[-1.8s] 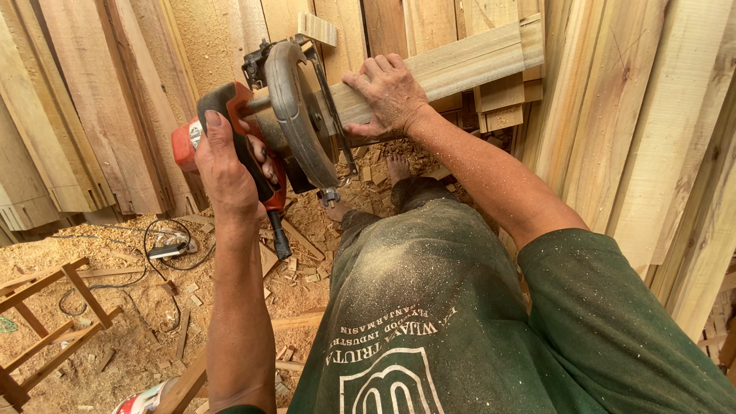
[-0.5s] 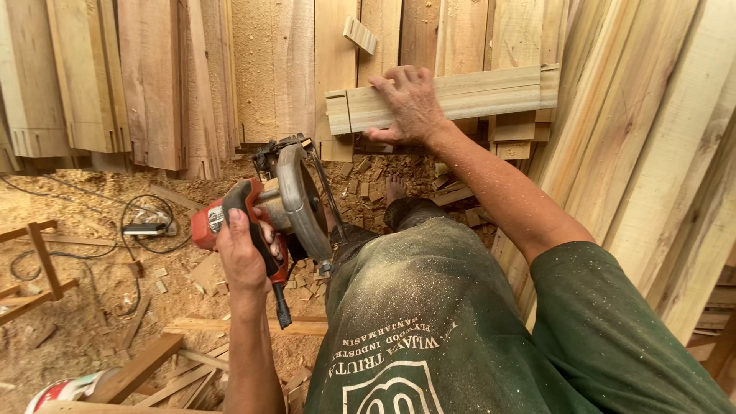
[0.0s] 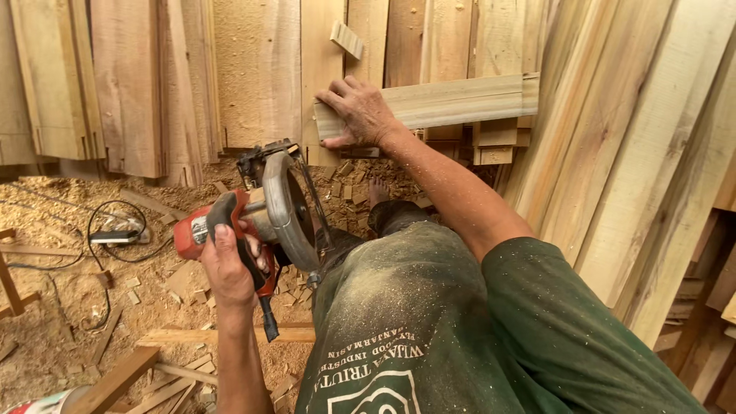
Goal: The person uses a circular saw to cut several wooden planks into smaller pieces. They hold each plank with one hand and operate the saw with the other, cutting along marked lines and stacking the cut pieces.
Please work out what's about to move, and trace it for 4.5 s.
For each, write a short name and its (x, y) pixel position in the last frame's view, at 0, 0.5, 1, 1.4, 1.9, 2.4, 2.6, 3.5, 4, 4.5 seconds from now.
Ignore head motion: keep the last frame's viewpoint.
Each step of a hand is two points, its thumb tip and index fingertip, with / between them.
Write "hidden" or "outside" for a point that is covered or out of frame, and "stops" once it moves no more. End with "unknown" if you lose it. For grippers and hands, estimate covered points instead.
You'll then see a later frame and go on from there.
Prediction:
red and grey circular saw: (260, 219) (259, 207) (254, 214) (251, 216) (253, 218) (252, 217) (253, 216) (255, 214) (257, 212) (258, 198)
pale striped wooden plank: (428, 106) (428, 103) (416, 128) (431, 132) (402, 145) (398, 68) (400, 69) (411, 57) stops
tan wooden plank with dark grain: (367, 44) (367, 44) (367, 44) (367, 44) (367, 44) (367, 44) (367, 44) (382, 58) (376, 51) (373, 37)
small pale striped wood offcut: (327, 118) (329, 10) (384, 24) (384, 24) (384, 24) (384, 24) (384, 24) (384, 24) (384, 24) hidden
left hand: (219, 227)/(242, 211) (220, 220)/(238, 198) (214, 221)/(235, 199) (211, 226)/(225, 204) (215, 228)/(228, 206) (214, 225)/(232, 209) (213, 228)/(231, 209) (216, 224)/(241, 218) (219, 220)/(241, 208) (220, 220)/(243, 216)
right hand: (323, 149)/(322, 95) (325, 102)/(343, 62) (422, 125)/(449, 128) (444, 149)/(449, 140) (416, 158)/(420, 142) (400, 123)/(407, 103) (368, 167)/(373, 159) (358, 118)/(396, 79) (367, 94)/(368, 93) outside

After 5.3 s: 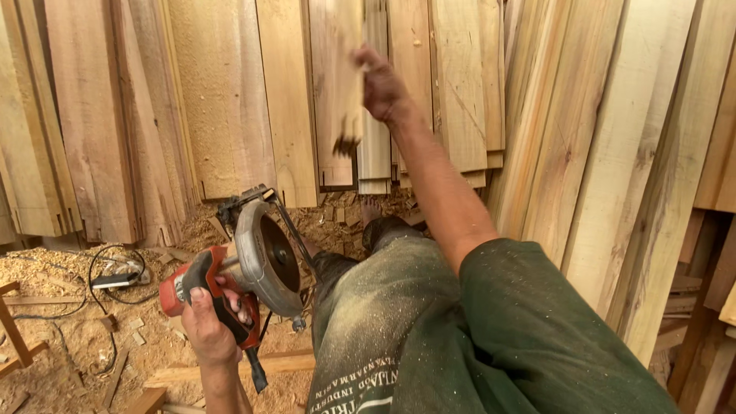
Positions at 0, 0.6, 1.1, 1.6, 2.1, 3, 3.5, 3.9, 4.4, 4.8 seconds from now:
red and grey circular saw: (239, 267) (235, 272) (240, 280) (255, 270) (276, 253) (275, 244) (273, 239) (272, 237) (269, 229) (269, 223)
tan wooden plank with dark grain: (343, 63) (382, 132) (388, 128) (401, 142) stops
left hand: (193, 292)/(218, 274) (189, 286)/(216, 277) (201, 298)/(216, 269) (214, 294)/(236, 260) (232, 267)/(263, 261) (234, 250)/(260, 252) (231, 245)/(258, 246) (230, 243)/(257, 244) (226, 235)/(254, 237) (223, 227)/(252, 231)
right hand: (350, 64)/(353, 44) (403, 166)/(380, 115) (324, 165)/(328, 113) (328, 192)/(329, 142) (327, 193)/(327, 146) stops

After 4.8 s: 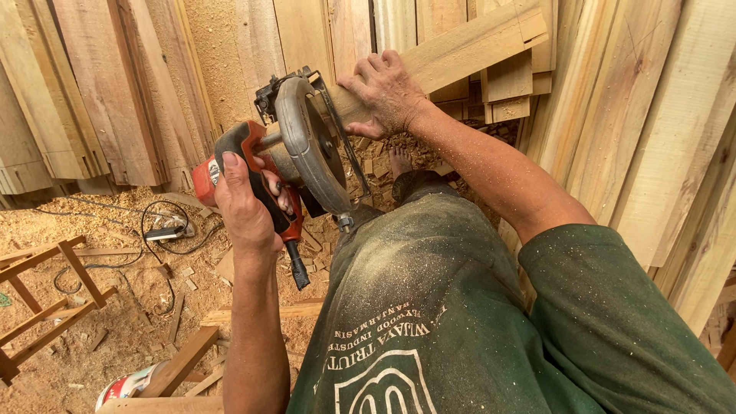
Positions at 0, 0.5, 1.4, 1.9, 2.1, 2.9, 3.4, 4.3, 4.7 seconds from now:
red and grey circular saw: (276, 153) (272, 141) (258, 111) (242, 145) (247, 168) (258, 220) (280, 222) (298, 200) (298, 199)
tan wooden plank with dark grain: (431, 64) (429, 66) (427, 63) (419, 74) (423, 72) (418, 69) (427, 89) (436, 77) (436, 77)
left hand: (226, 157)/(260, 164) (218, 142)/(254, 152) (195, 95)/(233, 110) (181, 153)/(227, 152) (187, 180)/(231, 174) (204, 247)/(239, 222) (233, 239)/(265, 223) (259, 210)/(286, 208) (259, 209)/(286, 206)
right hand: (346, 130)/(345, 78) (348, 128)/(345, 79) (347, 126)/(345, 74) (349, 131)/(347, 80) (350, 135)/(346, 84) (381, 114)/(402, 75) (376, 148)/(361, 90) (357, 145)/(351, 91) (357, 144)/(351, 92)

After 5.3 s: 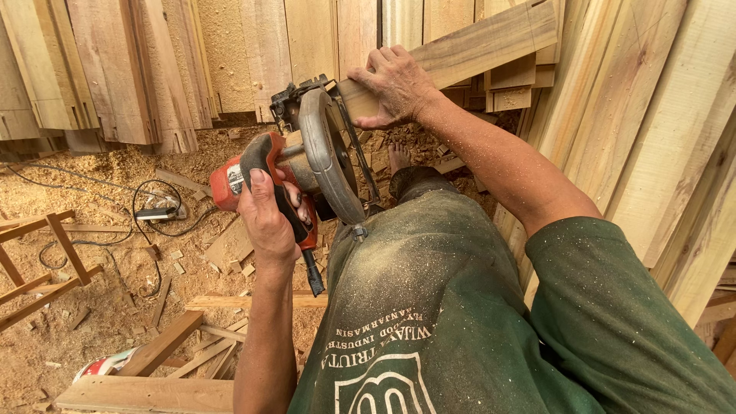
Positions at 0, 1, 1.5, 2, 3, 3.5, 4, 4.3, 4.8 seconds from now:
red and grey circular saw: (294, 166) (288, 155) (285, 147) (285, 145) (272, 110) (266, 117) (254, 181) (256, 202) (258, 220)
tan wooden plank with dark grain: (442, 63) (439, 68) (438, 68) (440, 68) (440, 69) (436, 69) (429, 77) (433, 77) (428, 82)
left hand: (255, 174)/(282, 173) (245, 162)/(274, 164) (241, 155)/(271, 156) (241, 155)/(271, 156) (218, 107)/(252, 120) (213, 118)/(249, 125) (202, 200)/(236, 184) (213, 212)/(244, 204) (227, 222)/(252, 212)
right hand: (357, 126)/(354, 73) (357, 131)/(355, 79) (357, 132)/(356, 79) (358, 130)/(357, 80) (360, 131)/(358, 81) (360, 129)/(360, 81) (359, 135)/(358, 84) (362, 135)/(360, 84) (359, 147)/(346, 89)

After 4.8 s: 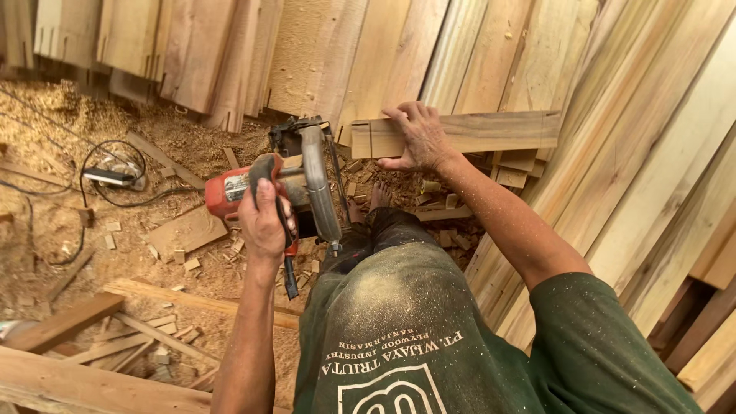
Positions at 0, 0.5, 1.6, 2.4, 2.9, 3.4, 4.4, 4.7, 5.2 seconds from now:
small tan wood offcut: (361, 139) (363, 141) (380, 71) (368, 79) stops
left hand: (262, 181)/(281, 182) (262, 192)/(280, 201) (262, 192)/(281, 202) (256, 194)/(276, 202) (263, 193)/(283, 202) stops
right hand: (379, 165)/(386, 113) (364, 165)/(362, 120) (387, 103)/(394, 79) (422, 151)/(440, 119) (381, 153)/(388, 95) (362, 139)/(362, 95) (360, 119)/(358, 89) (358, 129)/(353, 115) (362, 128)/(363, 115)

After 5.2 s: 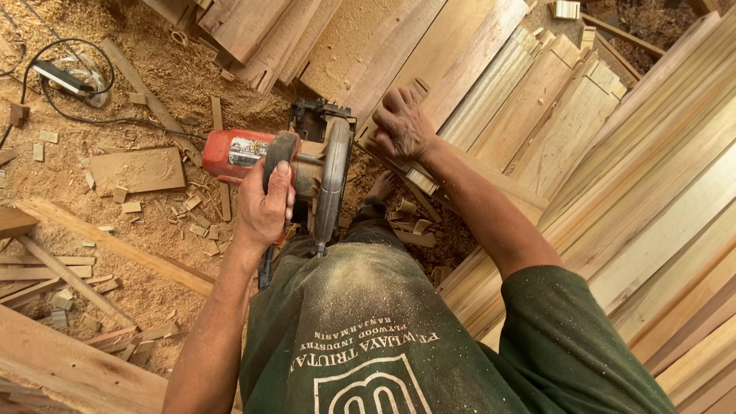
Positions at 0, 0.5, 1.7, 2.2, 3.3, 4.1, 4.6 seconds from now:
red and grey circular saw: (296, 167) (292, 170) (292, 168) (299, 165) (336, 174) (362, 157) (368, 151)
tan wooden plank with dark grain: (453, 168) (454, 168) (443, 166) (516, 137) (455, 150) (465, 158) (466, 157)
left hand: (282, 165)/(292, 180) (279, 165)/(288, 179) (273, 157)/(290, 152) (274, 152)/(288, 152) (313, 161)/(325, 159) (345, 136)/(346, 152) (352, 127)/(353, 146)
right hand: (376, 135)/(381, 123) (401, 84)/(428, 62) (421, 144)/(431, 135) (575, 130)/(530, 109) (381, 146)/(407, 108) stops

